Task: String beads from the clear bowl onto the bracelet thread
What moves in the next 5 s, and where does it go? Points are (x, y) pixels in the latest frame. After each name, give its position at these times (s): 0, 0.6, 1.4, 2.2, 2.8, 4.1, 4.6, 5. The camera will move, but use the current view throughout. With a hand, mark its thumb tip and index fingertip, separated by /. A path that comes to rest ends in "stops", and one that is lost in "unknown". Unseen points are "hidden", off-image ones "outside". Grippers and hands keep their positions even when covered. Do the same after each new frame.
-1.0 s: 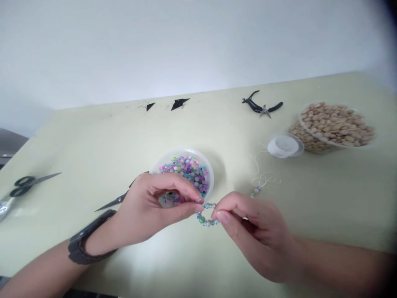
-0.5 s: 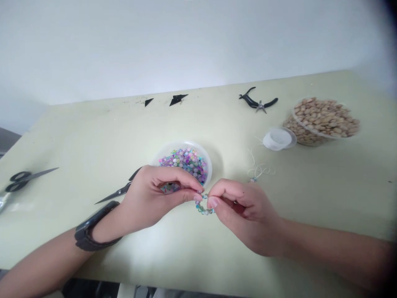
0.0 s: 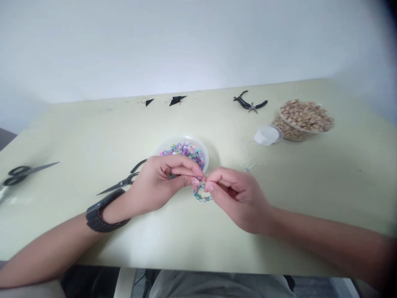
beaded bracelet thread: (202, 199) (205, 209) (211, 215) stops
left hand: (201, 180)/(203, 180) (198, 176)/(199, 172) (193, 177)/(203, 176) (193, 180)/(203, 178) (196, 182)/(205, 181) stops
right hand: (207, 187)/(209, 196) (213, 168)/(216, 177) (218, 178)/(225, 185) (210, 188)/(216, 193) (208, 187)/(214, 193) (209, 188)/(216, 194) stops

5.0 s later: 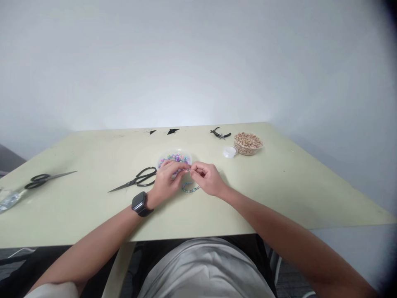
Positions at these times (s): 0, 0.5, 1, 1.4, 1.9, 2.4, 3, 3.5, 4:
left hand: (185, 170)/(189, 170) (185, 170)/(189, 171) (185, 170)/(189, 170) (185, 170)/(190, 170) (186, 171)/(190, 170) (182, 170)/(189, 172) (179, 167)/(185, 171) (176, 163)/(178, 166) (175, 161)/(176, 165)
right hand: (190, 173)/(195, 178) (189, 172)/(194, 178) (189, 172)/(191, 177) (189, 172)/(188, 175) (189, 171)/(187, 174) (187, 173)/(188, 175) (192, 163)/(189, 163) (195, 162)/(191, 164) (192, 166)/(189, 168)

